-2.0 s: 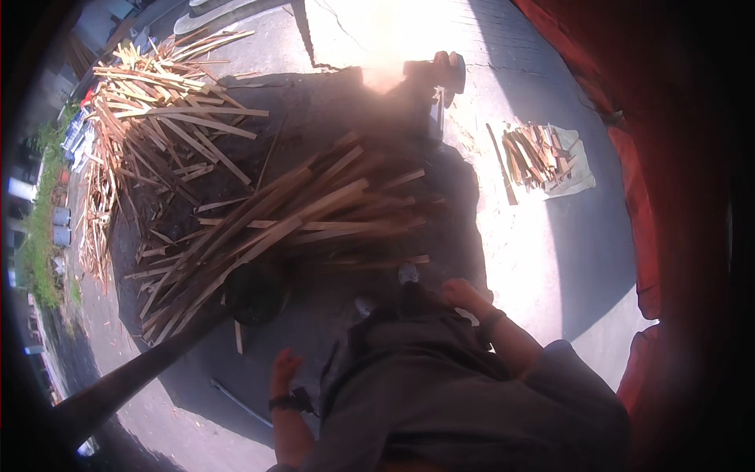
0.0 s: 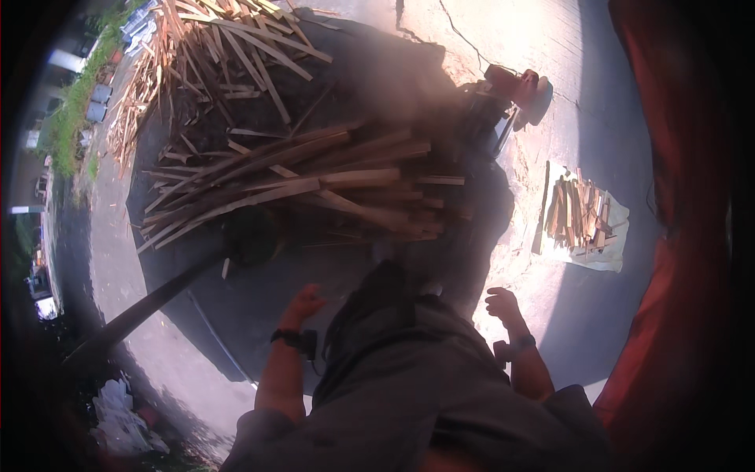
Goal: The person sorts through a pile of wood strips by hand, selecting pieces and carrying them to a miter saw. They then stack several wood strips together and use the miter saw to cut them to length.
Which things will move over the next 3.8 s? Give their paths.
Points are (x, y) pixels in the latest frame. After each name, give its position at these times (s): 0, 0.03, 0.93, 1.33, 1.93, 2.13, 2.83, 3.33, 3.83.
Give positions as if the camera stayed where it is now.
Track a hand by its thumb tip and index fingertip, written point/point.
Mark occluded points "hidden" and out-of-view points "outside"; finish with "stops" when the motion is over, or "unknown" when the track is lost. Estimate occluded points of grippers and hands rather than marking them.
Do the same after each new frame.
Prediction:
left hand: (326, 302)/(319, 285) (325, 299)/(317, 283) (356, 295)/(346, 281) (328, 321)/(311, 309) (324, 309)/(308, 294) (281, 322)/(262, 313) (236, 198)/(229, 181) (282, 166)/(283, 151) (308, 165)/(313, 144)
right hand: (487, 300)/(484, 293) (487, 294)/(484, 288) (524, 259)/(519, 255) (537, 246)/(531, 244) (538, 248)/(534, 245) (531, 265)/(526, 262) (526, 189)/(519, 183) (484, 154)/(477, 148) (443, 135)/(438, 131)

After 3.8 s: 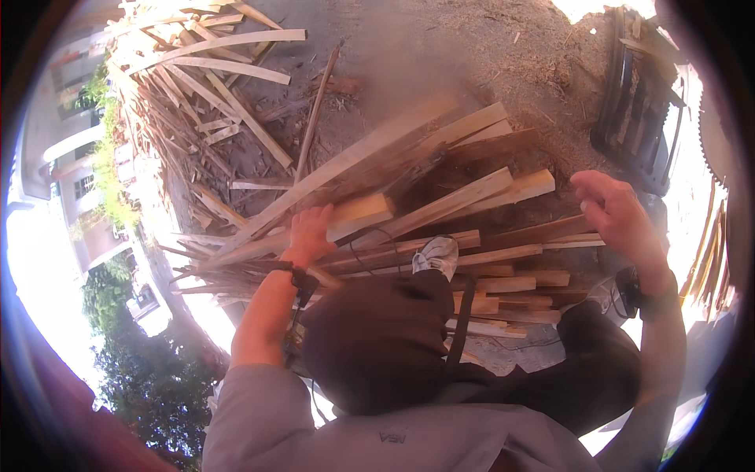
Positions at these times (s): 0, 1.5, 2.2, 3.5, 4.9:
pair of long pale wood strips: (342, 165) (352, 163) (464, 189) (410, 224) (161, 119)
left hand: (331, 240)/(327, 202) (312, 188)/(313, 180) (439, 203)/(458, 186) (321, 256)/(319, 232) (166, 138)/(150, 134)
right hand: (588, 202)/(577, 182) (564, 230)/(558, 206) (490, 176)/(478, 173) (539, 176)/(534, 170) unknown

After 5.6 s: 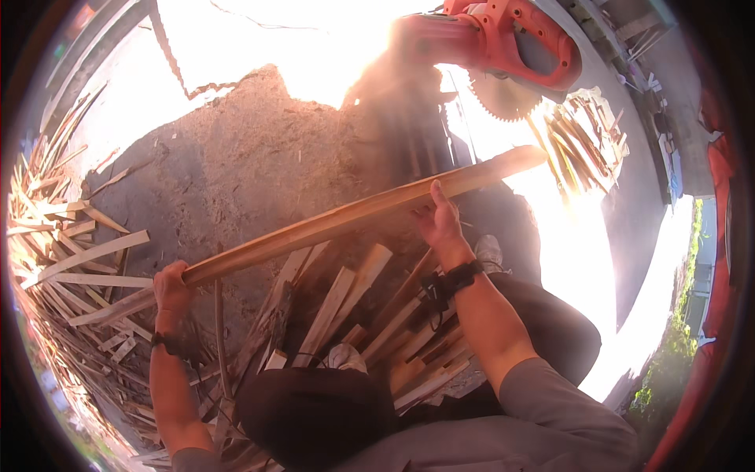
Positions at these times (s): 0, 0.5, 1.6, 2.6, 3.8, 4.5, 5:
pair of long pale wood strips: (313, 232) (314, 166) (235, 192) stops
thin narrow wood stick: (221, 330) hidden (249, 307) (294, 300) (330, 261) (329, 263) (333, 275)
short flat wood slat: hidden hidden hidden (205, 438) (251, 407) (238, 407) (220, 331)
left hand: (192, 278)/(185, 274) (225, 205)/(225, 199) (261, 311)/(251, 314) (262, 296)/(227, 263) (272, 394)/(267, 381) (256, 392)/(258, 389) (260, 304)/(252, 280)
right hand: (434, 181)/(422, 181) (455, 223)/(448, 225) (382, 250)/(377, 245) (314, 260)/(305, 262) (385, 227)/(368, 233) (378, 235)/(364, 240) (353, 258)/(338, 248)

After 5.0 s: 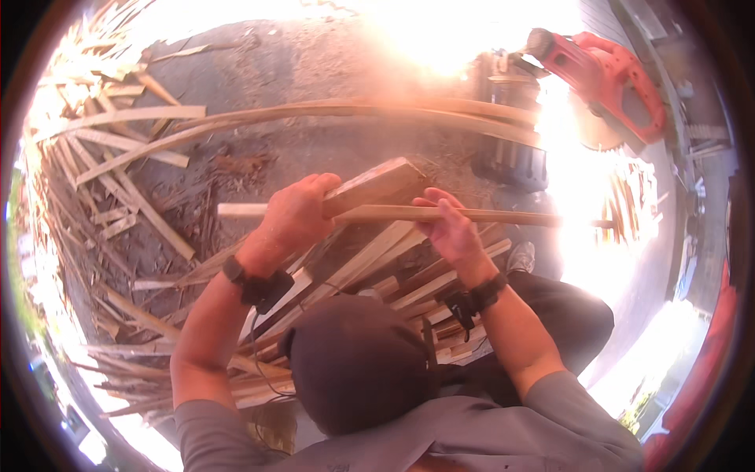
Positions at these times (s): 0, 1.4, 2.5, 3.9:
thin narrow wood stick: (419, 214) (509, 196) (497, 145) (493, 157)
short flat wood slat: (336, 203) (519, 185) (501, 140) (486, 149)
left hand: (333, 212)/(335, 185) (407, 180)/(413, 147) (446, 139)/(458, 122) (417, 144)/(421, 139)
right hand: (442, 205)/(430, 192) (498, 180)/(482, 172) (511, 165)/(505, 159) (521, 162)/(532, 164)

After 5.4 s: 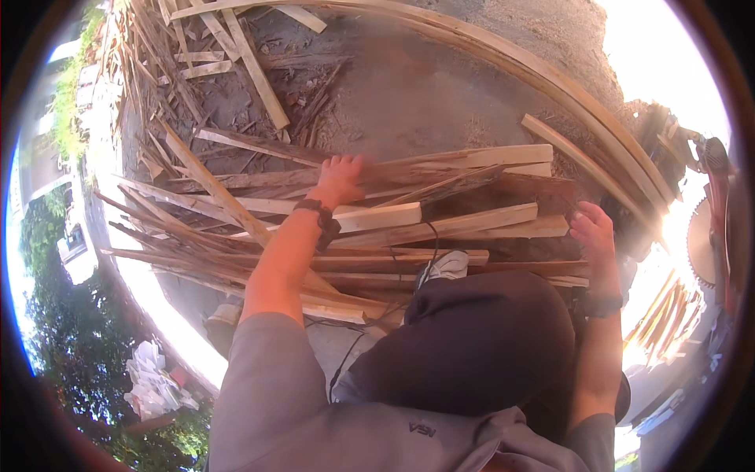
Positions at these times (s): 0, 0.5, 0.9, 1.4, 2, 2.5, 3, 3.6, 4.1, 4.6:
bunch of long bark-edged wood strips: (360, 172) (388, 89) (385, 119) (357, 171) (372, 219) (402, 238) (543, 284) (544, 297) (574, 292) (542, 284)
left hand: (360, 183)/(359, 156) (344, 112)/(346, 100) (350, 131)/(350, 116) (392, 173)/(400, 161) (337, 234)/(347, 190) (443, 255)/(458, 240) (362, 230)/(376, 215) (483, 290)/(494, 272) (464, 281)/(480, 251) (393, 248)/(403, 225)
right hand: (578, 214)/(579, 204) (586, 246)/(587, 234) (516, 170)/(522, 108) (507, 180)/(493, 149) (578, 256)/(577, 241) (646, 298)/(649, 298) (637, 307)/(639, 307) (655, 347)/(668, 327) (635, 315)/(644, 290) (602, 298)/(605, 278)

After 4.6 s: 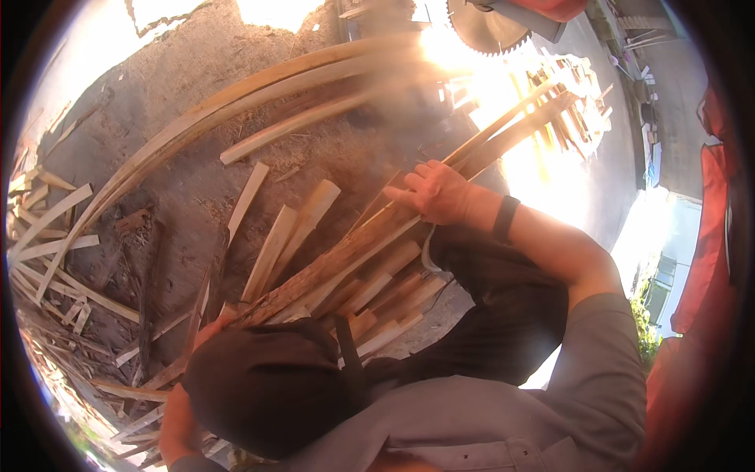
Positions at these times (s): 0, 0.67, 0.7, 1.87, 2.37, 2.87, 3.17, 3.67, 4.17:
bunch of long bark-edged wood strips: (348, 254) (382, 226) (388, 220) (254, 222) (326, 205) (546, 168) (442, 150) (360, 148) (353, 134)
left hand: (238, 340)/(231, 319) (341, 263)/(347, 229) (349, 254)/(354, 223) (531, 181)/(531, 171) (578, 192)/(577, 183) (528, 181)/(532, 156) (215, 227)/(211, 192) (158, 251)/(151, 236) (242, 202)/(239, 182)
right hand: (415, 199)/(390, 185) (557, 124)/(548, 100) (553, 128)/(544, 105) (482, 171)/(475, 145) (580, 155)/(580, 131) (657, 146)/(663, 125) (537, 127)/(537, 122) (347, 140)/(347, 140) (340, 130)/(341, 131)

